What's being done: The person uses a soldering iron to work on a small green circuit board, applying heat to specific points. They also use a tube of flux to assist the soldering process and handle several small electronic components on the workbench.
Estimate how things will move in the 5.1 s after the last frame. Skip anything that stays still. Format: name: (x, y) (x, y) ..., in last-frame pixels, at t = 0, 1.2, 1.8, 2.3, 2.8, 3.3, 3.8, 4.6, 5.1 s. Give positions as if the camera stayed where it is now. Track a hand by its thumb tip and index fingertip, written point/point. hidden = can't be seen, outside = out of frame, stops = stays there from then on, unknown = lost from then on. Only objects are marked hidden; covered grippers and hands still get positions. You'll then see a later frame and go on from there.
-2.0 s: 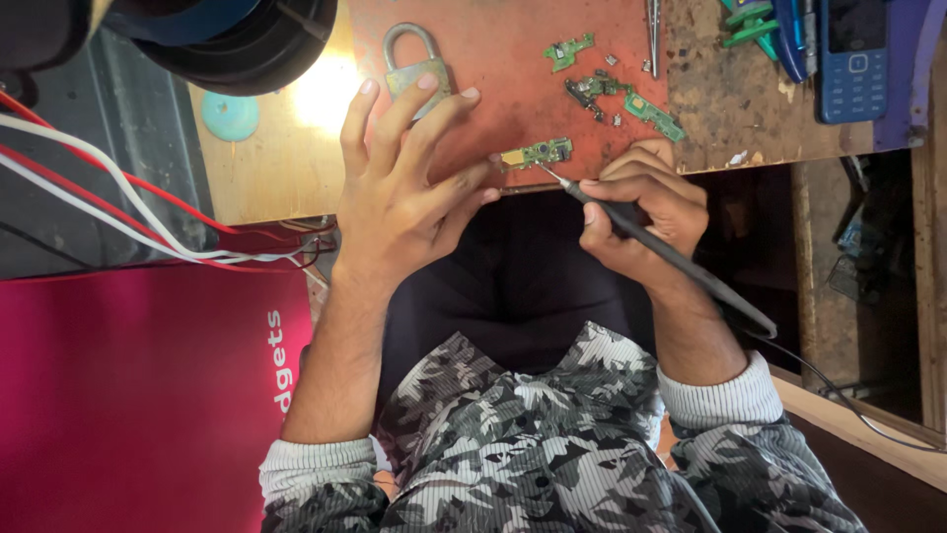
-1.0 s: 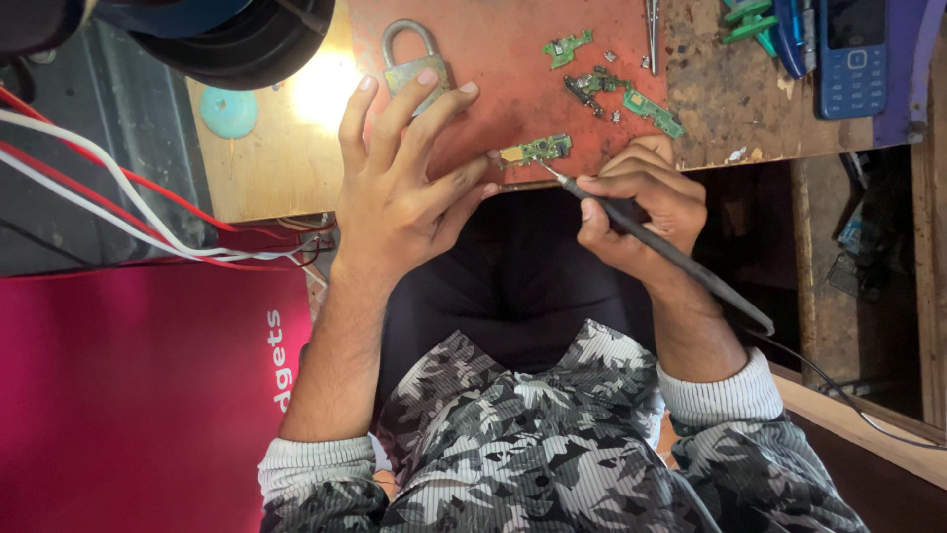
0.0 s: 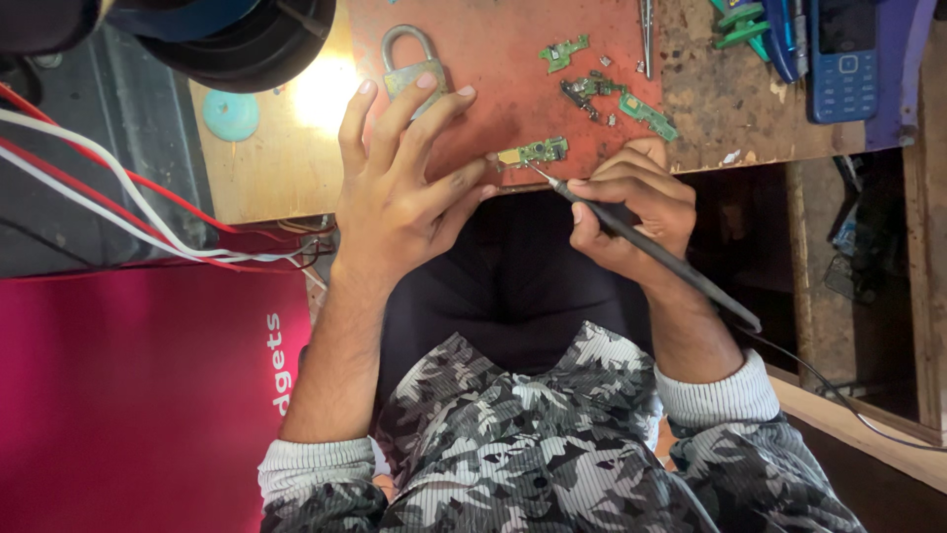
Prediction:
black soldering iron: (647, 244) (651, 247) (650, 247) (650, 249) (788, 226) (887, 218) (850, 202) stops
right hand: (574, 202)/(578, 189) (581, 206)/(586, 190) (579, 203)/(587, 191) (581, 203)/(587, 190) (738, 146)/(748, 139) (831, 141)/(806, 139) (804, 138)/(777, 140) (794, 141)/(773, 136) (792, 142)/(772, 134)

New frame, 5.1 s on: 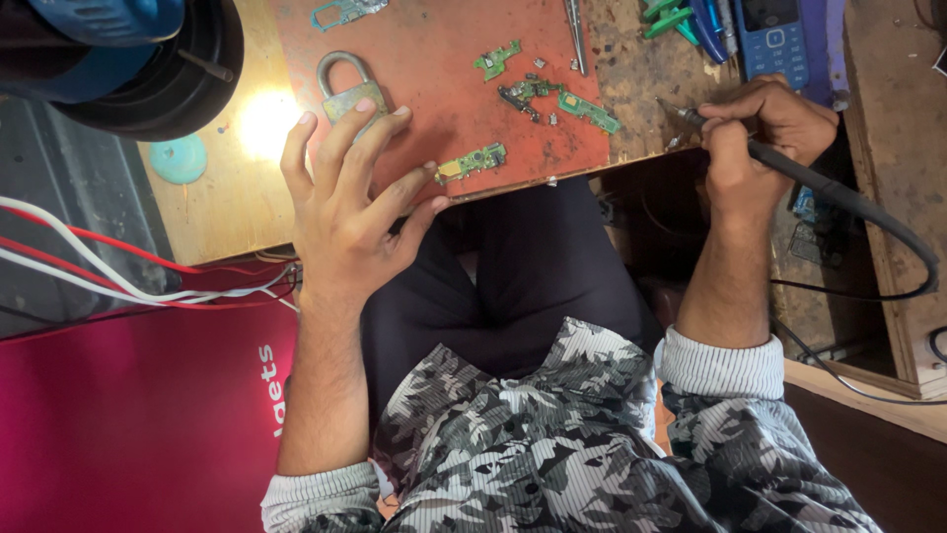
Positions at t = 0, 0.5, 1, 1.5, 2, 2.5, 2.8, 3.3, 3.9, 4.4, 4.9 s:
black soldering iron: (792, 167) (654, 219) (595, 245) (592, 248) (593, 247) (591, 249) (592, 250) (597, 247) stops
right hand: (733, 115)/(713, 110) (595, 183)/(595, 170) (520, 210)/(517, 189) (518, 211)/(515, 191) (519, 214)/(514, 192) (519, 213)/(513, 193) (521, 213)/(516, 194) (524, 205)/(522, 184) (529, 211)/(526, 188) stops

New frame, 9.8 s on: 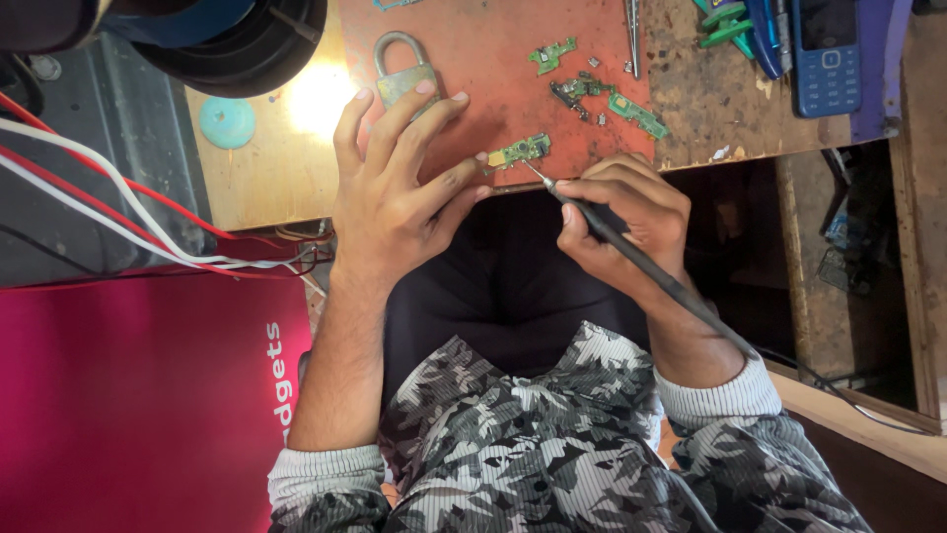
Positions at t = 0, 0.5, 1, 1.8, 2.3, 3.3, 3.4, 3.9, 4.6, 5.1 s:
black soldering iron: (641, 258) (639, 259) (638, 257) (641, 259) (627, 256) (630, 257) (632, 256) (687, 204) (710, 182) (622, 193)
green circuit board with yellow patch: (518, 151) (517, 151) (517, 151) (518, 150) (518, 150) (518, 151) (519, 151) (517, 152) (513, 150) (477, 134)
long green circuit board: (638, 116) (638, 116) (638, 116) (638, 116) (638, 116) (638, 116) (638, 116) (636, 114) (664, 108) (567, 148)
left hand: (485, 192)/(472, 164) (485, 193)/(473, 165) (486, 193)/(472, 165) (487, 192)/(474, 165) (487, 194)/(473, 167) (487, 193)/(473, 167) (487, 194)/(473, 167) (489, 188)/(466, 163) (486, 168)/(469, 155) (493, 171)/(477, 152)
right hand: (568, 209)/(566, 184) (567, 209)/(563, 185) (567, 207)/(568, 184) (569, 207)/(568, 184) (558, 208)/(559, 185) (561, 207)/(561, 184) (563, 207)/(561, 185) (656, 140)/(657, 111) (667, 134)/(685, 116) (582, 159)/(590, 147)

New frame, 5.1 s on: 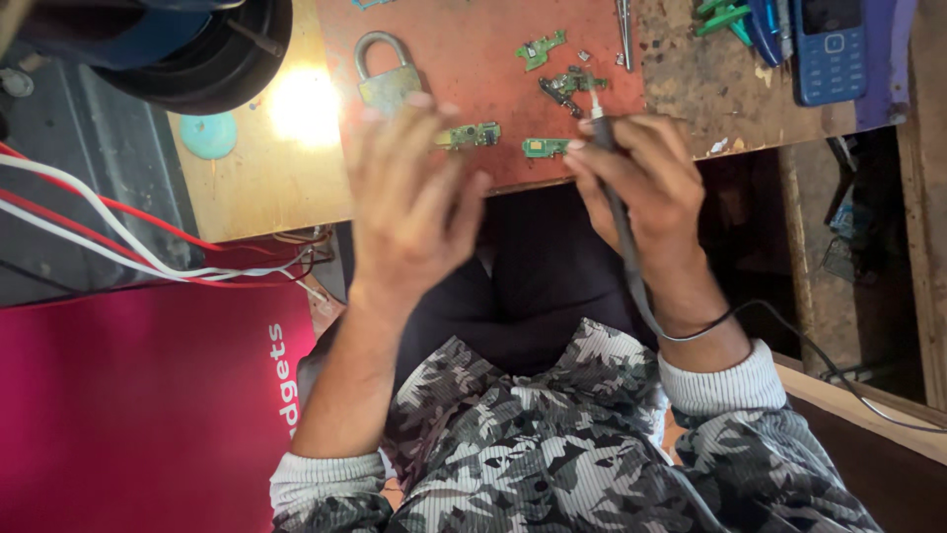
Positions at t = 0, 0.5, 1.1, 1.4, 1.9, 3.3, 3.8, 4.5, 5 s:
black soldering iron: (614, 192) (659, 226) (672, 249) (669, 251) (670, 253) stops
left hand: (482, 173)/(464, 155) (526, 204)/(528, 162) (532, 201)/(528, 165) (533, 202)/(527, 163) (534, 206)/(527, 160) (528, 206)/(533, 153) (523, 202)/(535, 151) (523, 204)/(535, 153) (525, 204)/(529, 160)
right hand: (572, 158)/(580, 146) (611, 168)/(614, 143) (594, 191)/(598, 176) (591, 189)/(596, 179) (591, 193)/(596, 185) (589, 194)/(592, 180) (591, 192)/(597, 179) stops

